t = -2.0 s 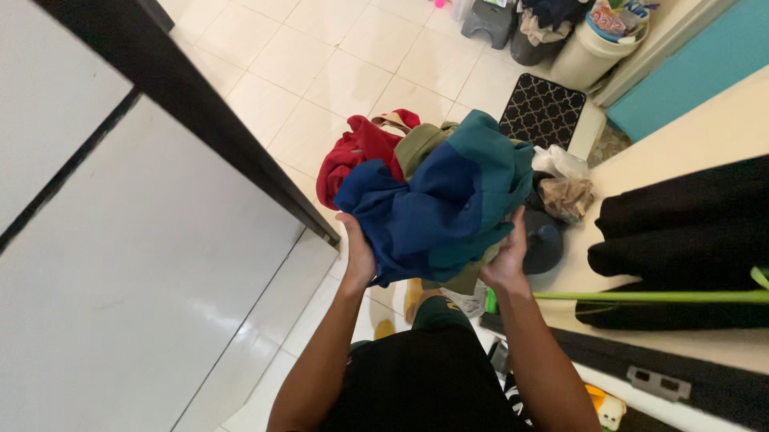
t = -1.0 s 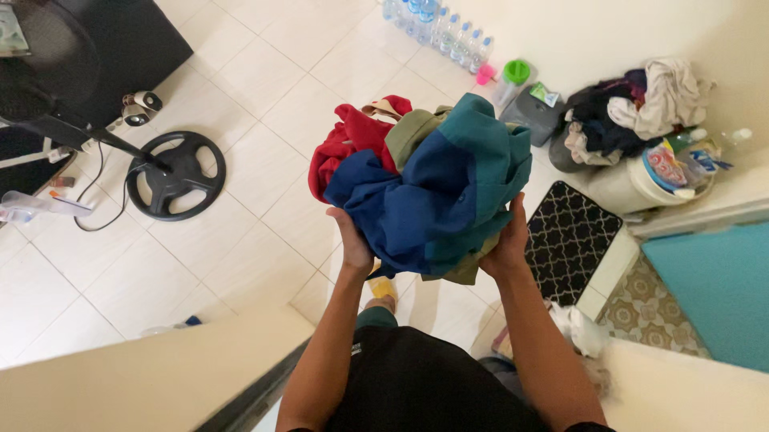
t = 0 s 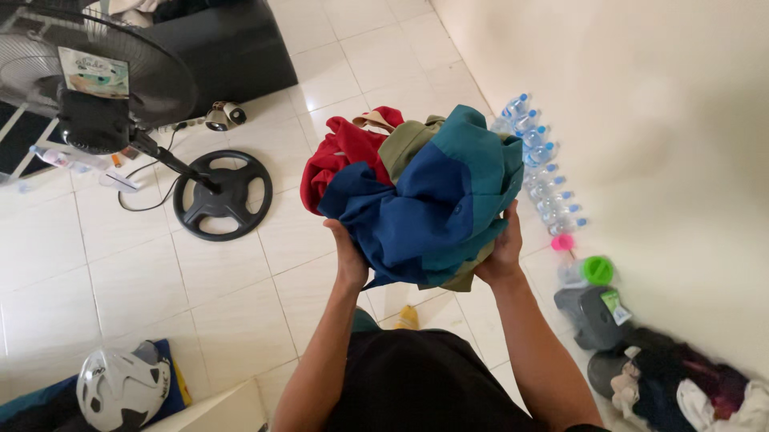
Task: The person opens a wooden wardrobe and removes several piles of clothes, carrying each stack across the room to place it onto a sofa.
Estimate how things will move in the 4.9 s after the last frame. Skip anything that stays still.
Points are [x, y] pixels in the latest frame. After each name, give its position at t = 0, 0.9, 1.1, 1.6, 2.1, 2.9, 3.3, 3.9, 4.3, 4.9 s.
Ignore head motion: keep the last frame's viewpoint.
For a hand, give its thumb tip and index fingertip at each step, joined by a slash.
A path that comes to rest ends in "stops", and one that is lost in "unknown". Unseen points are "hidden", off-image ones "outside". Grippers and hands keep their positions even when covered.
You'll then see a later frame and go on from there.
red, blue, teal and olive clothes bundle: [413, 194] [329, 41] [304, 4] outside outside outside outside outside outside hidden
left hand: [324, 227]/[364, 201] [236, 29]/[265, 23] outside outside outside outside outside outside outside outside
right hand: [513, 202]/[469, 188] outside outside outside outside outside outside outside outside outside

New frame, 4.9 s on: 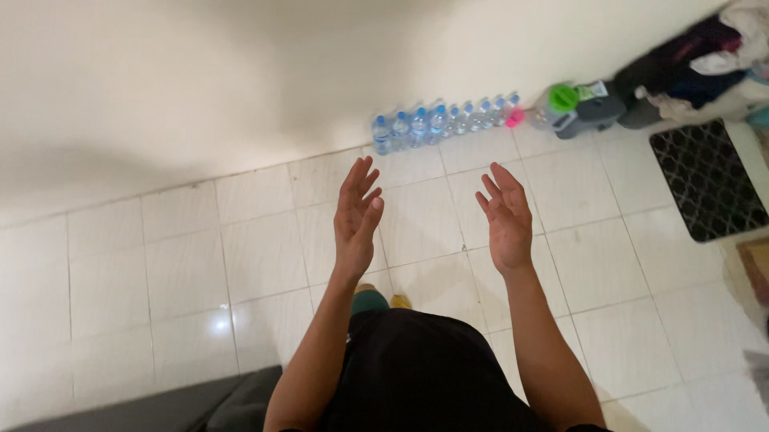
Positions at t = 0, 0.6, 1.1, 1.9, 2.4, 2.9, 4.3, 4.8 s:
left hand: [378, 199]/[360, 160] [620, 186]/[627, 149] outside outside outside outside outside outside
right hand: [493, 201]/[497, 169] [686, 254]/[705, 233] outside outside outside outside outside outside

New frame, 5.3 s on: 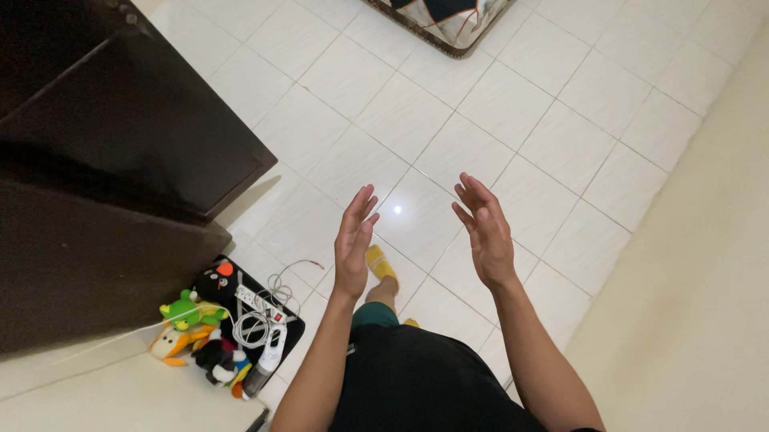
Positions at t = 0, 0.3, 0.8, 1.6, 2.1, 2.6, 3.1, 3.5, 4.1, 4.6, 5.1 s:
left hand: [368, 222]/[365, 189] [360, 119]/[358, 93] outside outside outside outside outside outside outside outside [12, 51]/[5, 61]
right hand: [482, 207]/[467, 178] [441, 98]/[431, 83] outside outside outside outside outside outside outside outside outside

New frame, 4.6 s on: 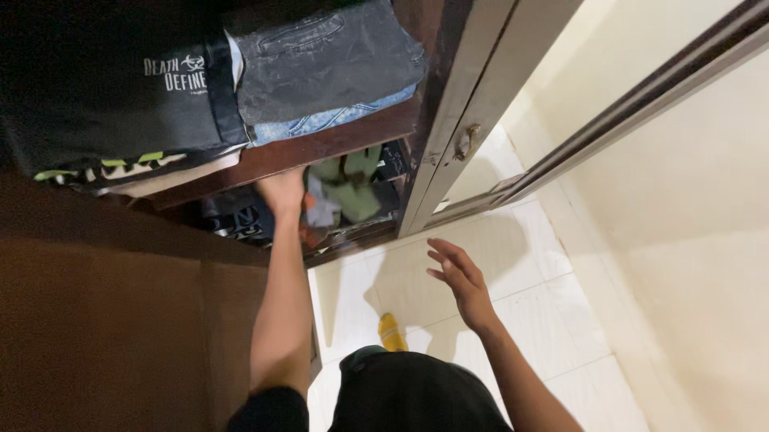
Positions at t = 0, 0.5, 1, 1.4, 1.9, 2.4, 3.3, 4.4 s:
dark green, blue and grey clothes bundle: [334, 192] [352, 253] [407, 307] [481, 379] outside outside outside outside
dark wooden wardrobe door: [126, 330] [126, 330] [126, 330] [126, 330] [126, 330] [133, 317] [282, 182] [314, 214]
left hand: [297, 161]/[278, 146] [326, 300]/[311, 291] [397, 371]/[354, 327] outside/[479, 428] outside outside [421, 209]/[416, 180] outside/[377, 426]
right hand: [446, 261]/[436, 240] [406, 233]/[375, 234] [454, 284]/[428, 284] [525, 334]/[492, 333] outside outside outside [569, 425]/[539, 396]

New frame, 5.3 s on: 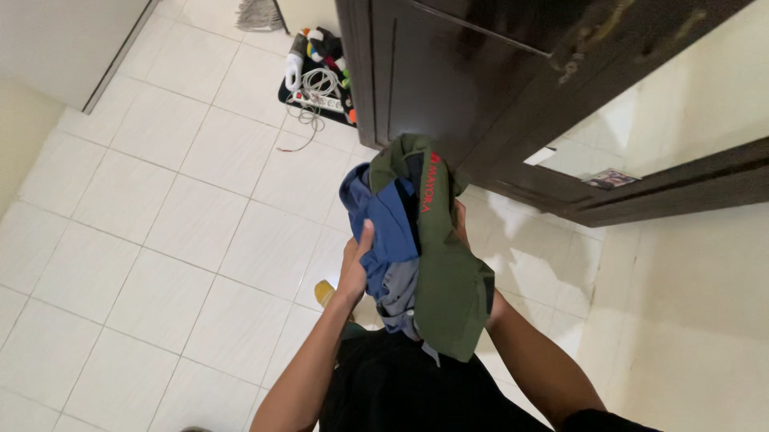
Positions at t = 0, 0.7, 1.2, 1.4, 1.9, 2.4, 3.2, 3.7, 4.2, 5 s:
dark green, blue and grey clothes bundle: [415, 244] [190, 190] [109, 100] [90, 48] outside outside outside outside outside outside
left hand: [367, 228]/[382, 224] [175, 187]/[152, 163] [75, 92]/[70, 77] [50, 35]/[38, 19] outside outside outside outside outside outside
right hand: [433, 228]/[442, 195] [191, 180]/[177, 157] [127, 102]/[136, 52] [113, 58]/[123, 4] outside outside outside outside outside outside

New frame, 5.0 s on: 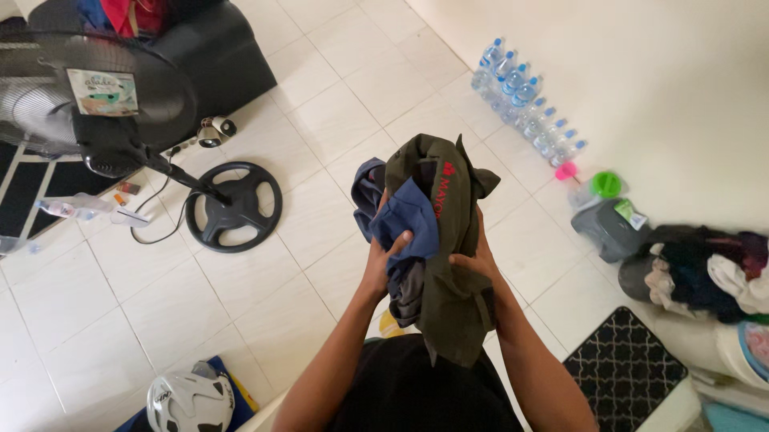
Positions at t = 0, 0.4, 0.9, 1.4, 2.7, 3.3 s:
dark green, blue and grey clothes bundle: [425, 240] [383, 108] outside outside outside outside
left hand: [411, 233]/[389, 192] [365, 92]/[338, 74] outside outside outside outside
right hand: [448, 259]/[466, 198] [404, 118]/[410, 73] outside outside outside outside

